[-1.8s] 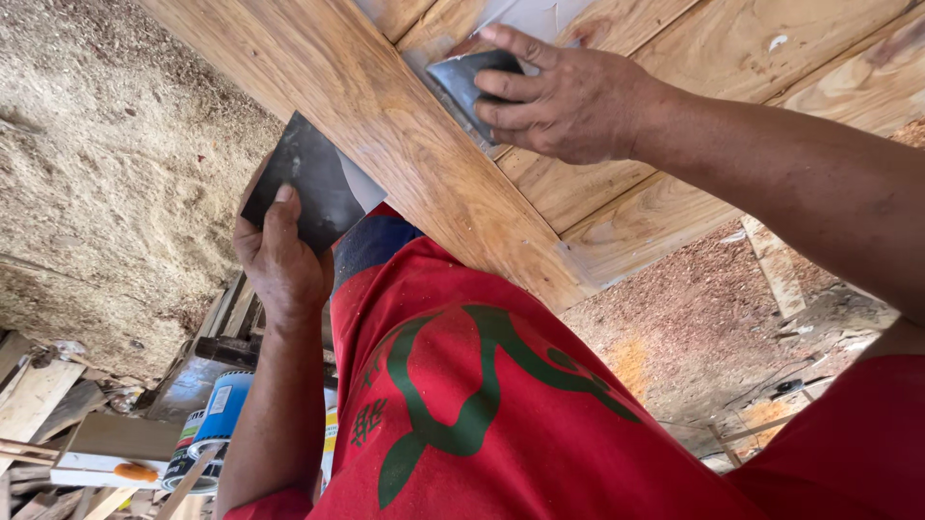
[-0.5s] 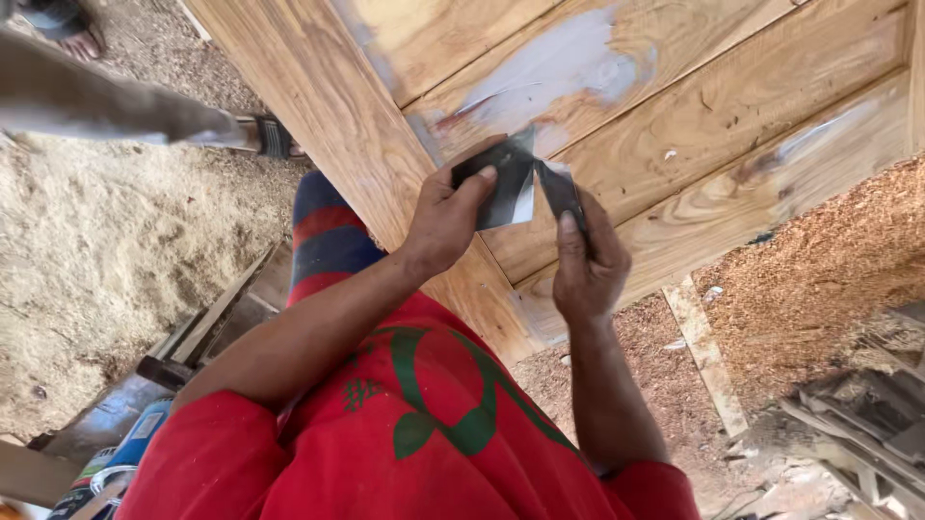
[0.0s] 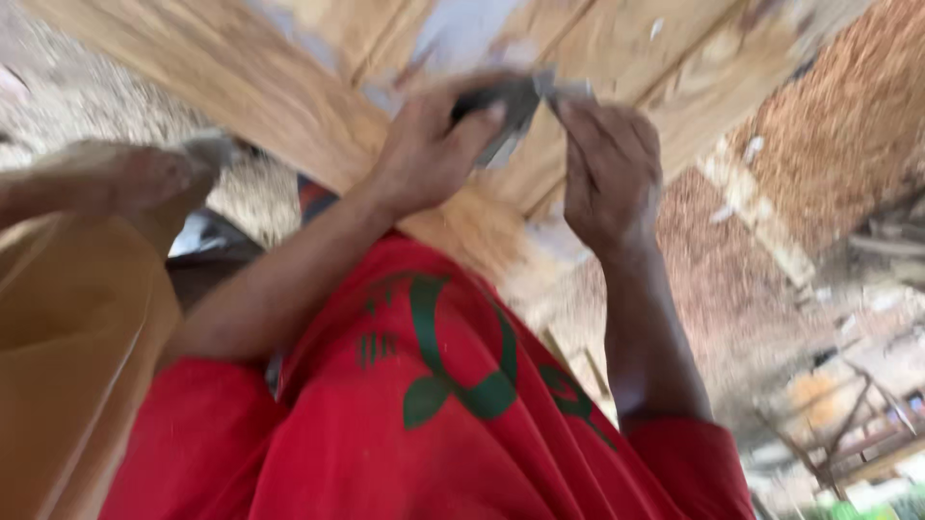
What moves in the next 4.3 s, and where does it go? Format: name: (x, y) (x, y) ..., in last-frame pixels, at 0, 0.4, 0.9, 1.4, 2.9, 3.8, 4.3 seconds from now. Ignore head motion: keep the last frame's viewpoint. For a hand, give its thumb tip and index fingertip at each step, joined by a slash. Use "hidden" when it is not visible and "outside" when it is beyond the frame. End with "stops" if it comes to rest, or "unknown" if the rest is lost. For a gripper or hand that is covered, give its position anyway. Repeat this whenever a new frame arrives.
large square metal scraper blade: (499, 116) (375, 0) outside outside (231, 40) (456, 138) (409, 163)
small dark metal scraper blade: (567, 95) (561, 123) (543, 98) (554, 116) (541, 85) (519, 164) (507, 197)
left hand: (492, 111)/(513, 76) outside outside outside (211, 26)/outside (447, 127)/(461, 96) (377, 140)/(386, 154)
right hand: (572, 156)/(568, 122) (561, 134)/(563, 111) (540, 115)/(544, 83) (538, 152)/(526, 122) (540, 119)/(515, 114) (511, 181)/(519, 144) (528, 211)/(508, 196)

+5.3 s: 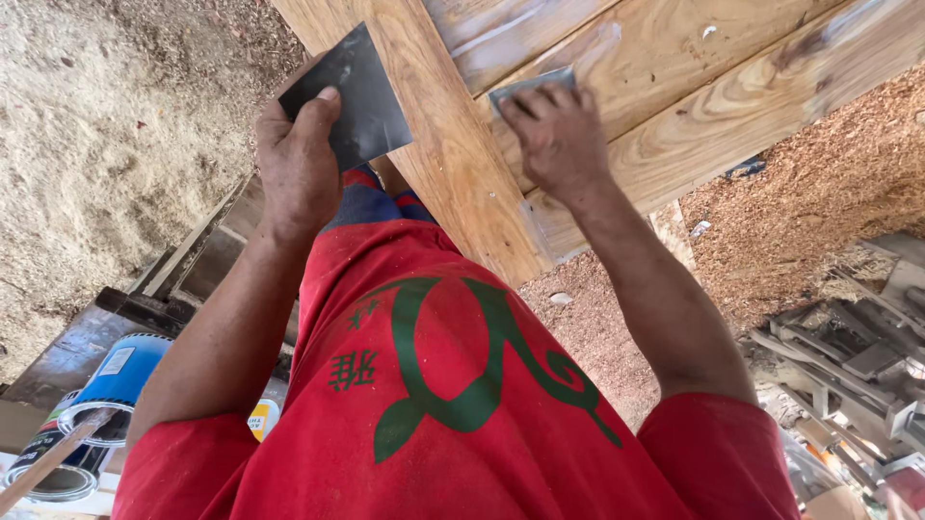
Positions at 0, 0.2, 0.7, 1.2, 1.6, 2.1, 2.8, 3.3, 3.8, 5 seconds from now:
large square metal scraper blade: (347, 101) (336, 98) (345, 103) (338, 102) (352, 97) (342, 112) (334, 97) (340, 116) (339, 113) (503, 92)
small dark metal scraper blade: (532, 92) (537, 114) (543, 102) (571, 117) (539, 106) (535, 121) (531, 95) (529, 115) (524, 85) (563, 154)
left hand: (323, 96)/(329, 71) (313, 95)/(322, 71) (321, 101)/(336, 88) (316, 88)/(326, 63) (323, 88)/(334, 66) (316, 101)/(326, 76) (307, 104)/(320, 86) (317, 112)/(325, 92) (313, 111)/(320, 95) (486, 71)/(501, 52)
right hand: (524, 128)/(505, 103) (529, 147)/(510, 120) (527, 150)/(517, 111) (570, 131)/(546, 101) (523, 159)/(512, 124) (524, 160)/(507, 125) (525, 155)/(502, 127) (515, 155)/(493, 131) (512, 131)/(492, 107) (550, 167)/(567, 128)

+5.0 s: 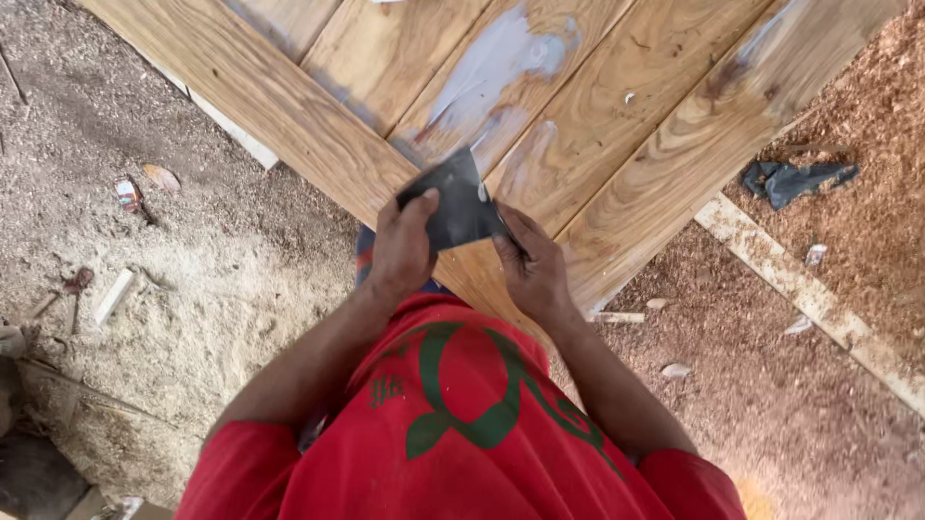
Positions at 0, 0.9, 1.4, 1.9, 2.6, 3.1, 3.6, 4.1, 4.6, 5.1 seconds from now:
large square metal scraper blade: (448, 201) (322, 47) outside (418, 56) (699, 317) (762, 188) (777, 54) (721, 105) (729, 104) (733, 101)
small dark metal scraper blade: (502, 225) (353, 88) (451, 148) (473, 248) (758, 453) outside outside outside outside outside
left hand: (428, 193)/(441, 179) (295, 15)/outside outside (393, 63)/(411, 36) (699, 304)/(702, 301) (756, 169)/(757, 163) (762, 51)/(762, 35) (708, 116)/(697, 103) (726, 118)/(717, 107) (737, 117)/(715, 107)
right hand: (496, 237)/(496, 208) (345, 110)/(358, 63) (479, 137)/(495, 122) (476, 251)/(487, 235) (764, 455)/(765, 442) outside outside outside outside outside

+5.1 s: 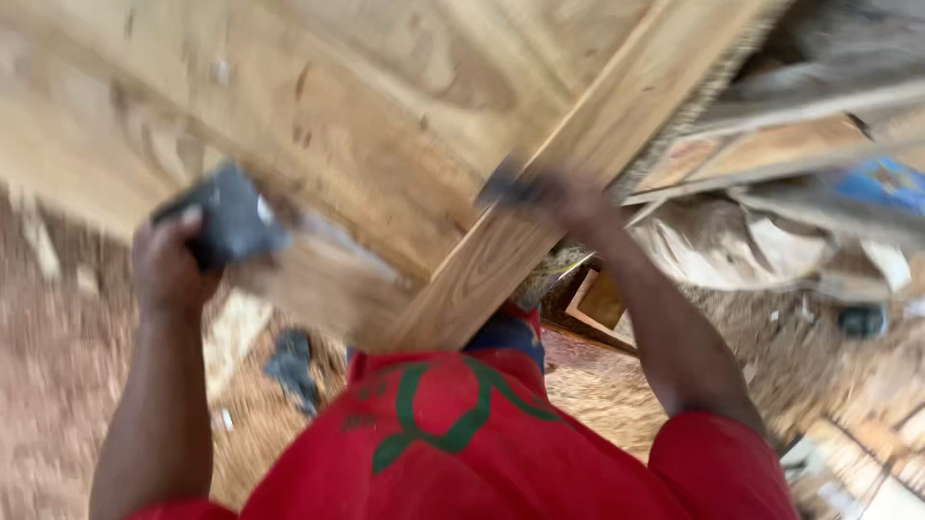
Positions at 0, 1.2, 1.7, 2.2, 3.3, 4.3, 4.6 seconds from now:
large square metal scraper blade: (224, 217) (339, 339) stops
small dark metal scraper blade: (509, 188) (436, 286) (430, 269) (408, 241) (444, 195) (423, 217) (452, 186)
left hand: (193, 222)/(214, 197) (319, 356)/(314, 328) (330, 351)/(325, 329) (338, 352)/(336, 334) (336, 356)/(332, 337) (340, 356)/(333, 345) (338, 362)/(329, 352)
right hand: (531, 202)/(534, 174) (467, 285)/(433, 281) (447, 270)/(431, 271) (449, 259)/(425, 268) (488, 214)/(462, 228) (465, 245)/(438, 248) (492, 210)/(473, 210)

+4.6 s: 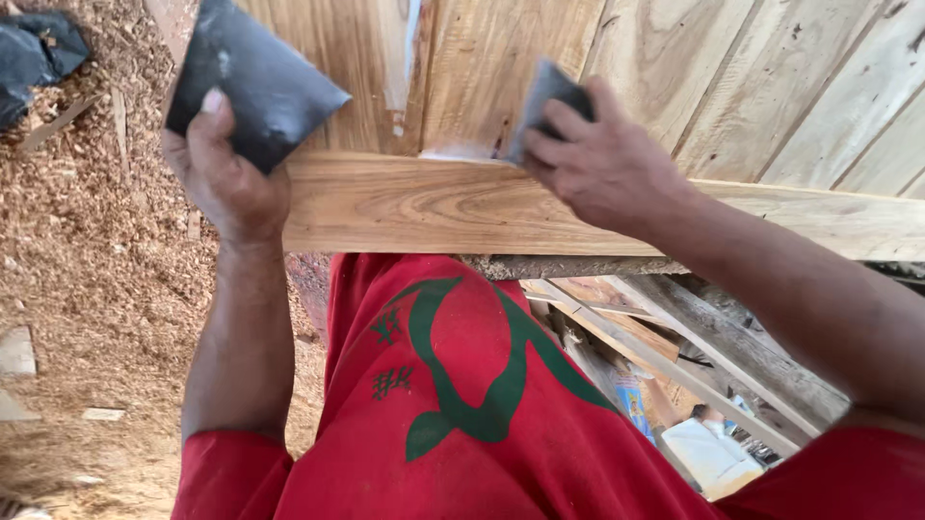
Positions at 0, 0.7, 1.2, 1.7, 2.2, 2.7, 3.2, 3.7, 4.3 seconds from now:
large square metal scraper blade: (253, 87) (464, 149) (400, 103) (277, 117) (291, 121) (288, 113) (284, 117) (419, 285) (369, 380)
small dark metal scraper blade: (551, 113) (559, 211) (584, 182) (495, 157) (513, 97) (515, 88) (588, 122) (565, 298) (499, 404)
left hand: (215, 112)/(211, 86) (445, 130)/(463, 104) (378, 87)/(396, 58) (248, 121)/(262, 103) (262, 123)/(277, 102) (256, 122)/(268, 99) (250, 126)/(261, 98) (409, 285)/(426, 262) (359, 379)/(376, 348)
right hand: (556, 175)/(533, 156) (562, 217)/(548, 182) (558, 192)/(560, 154) (516, 198)/(493, 164) (523, 172)/(485, 155) (524, 162)/(487, 141) (589, 175)/(555, 155) (594, 311)/(603, 275) (505, 401)/(528, 378)

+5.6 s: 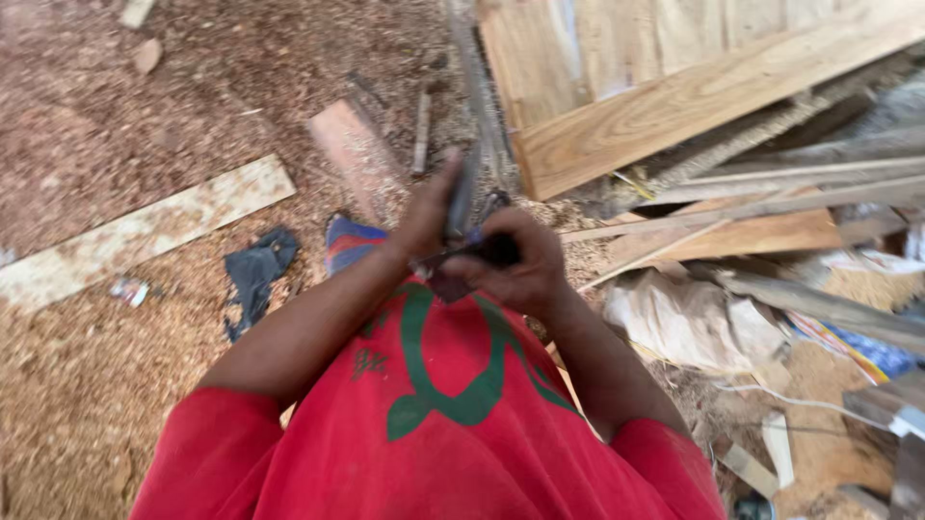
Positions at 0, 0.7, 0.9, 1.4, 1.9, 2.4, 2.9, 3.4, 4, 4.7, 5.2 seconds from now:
large square metal scraper blade: (461, 195) (392, 218) (371, 205) (365, 201) (358, 207) (364, 198) (448, 155) (462, 162) (328, 194) (299, 200) (290, 235)
small dark metal scraper blade: (465, 266) (589, 108) (597, 110) (582, 109) (585, 117) (593, 113) (523, 145) (547, 158) (537, 125) (551, 123) (535, 124)
left hand: (448, 156)/(476, 179) (377, 202)/(379, 197) (354, 187)/(355, 182) (350, 188)/(355, 183) (344, 185)/(347, 176) (358, 200)/(353, 186) (441, 149)/(440, 136) (455, 150)/(465, 142) (319, 189)/(316, 180) (294, 205)/(294, 210) (285, 231)/(286, 221)
right hand: (461, 271)/(490, 238) (590, 115)/(590, 104) (593, 119)/(589, 113) (584, 119)/(583, 101) (595, 116)/(582, 109) (609, 123)/(589, 112) (535, 150)/(534, 121) (542, 161)/(558, 127) (551, 136)/(540, 127) (543, 151)/(529, 136) (543, 133)/(539, 124)

